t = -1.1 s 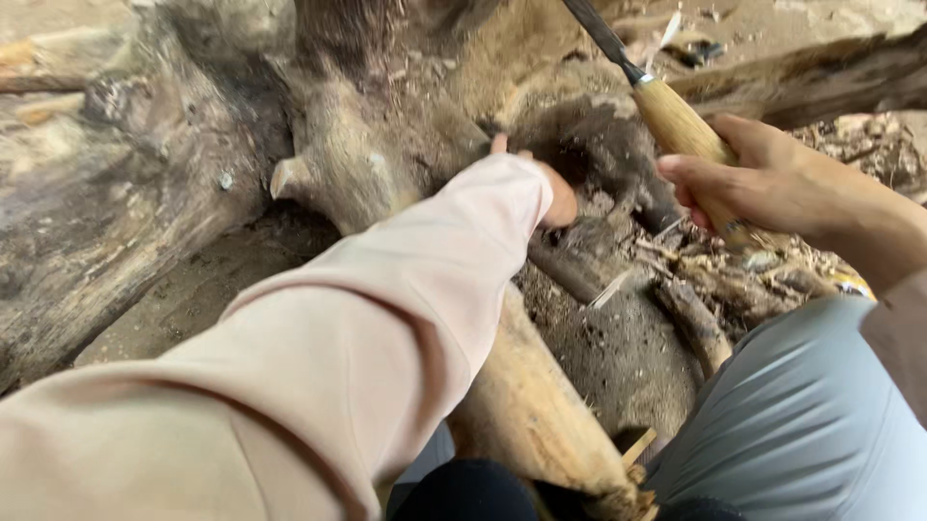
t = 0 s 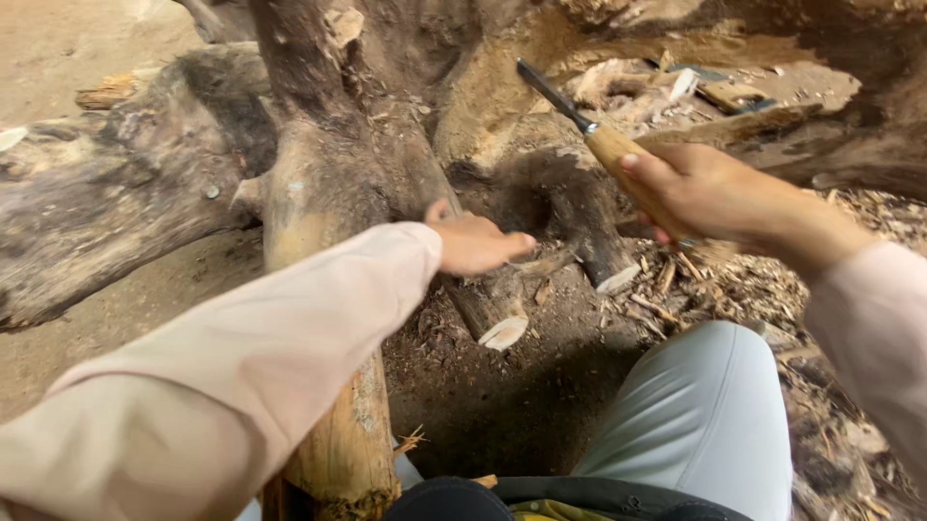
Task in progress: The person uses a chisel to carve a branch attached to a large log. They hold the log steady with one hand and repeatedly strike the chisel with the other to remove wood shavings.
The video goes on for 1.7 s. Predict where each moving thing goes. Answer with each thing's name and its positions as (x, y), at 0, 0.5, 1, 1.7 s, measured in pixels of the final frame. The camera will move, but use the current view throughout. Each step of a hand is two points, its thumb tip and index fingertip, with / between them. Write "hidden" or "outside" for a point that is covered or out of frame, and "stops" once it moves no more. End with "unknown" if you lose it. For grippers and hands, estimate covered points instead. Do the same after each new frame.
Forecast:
wooden-handled chisel: (605, 145) (585, 136) (518, 96) (574, 154)
left hand: (530, 240)/(510, 261) (536, 291)/(500, 274) (537, 279)/(510, 269) (539, 282)/(520, 272)
right hand: (624, 156)/(640, 199) (587, 141)/(600, 186) (517, 94)/(540, 148) (576, 161)/(589, 193)

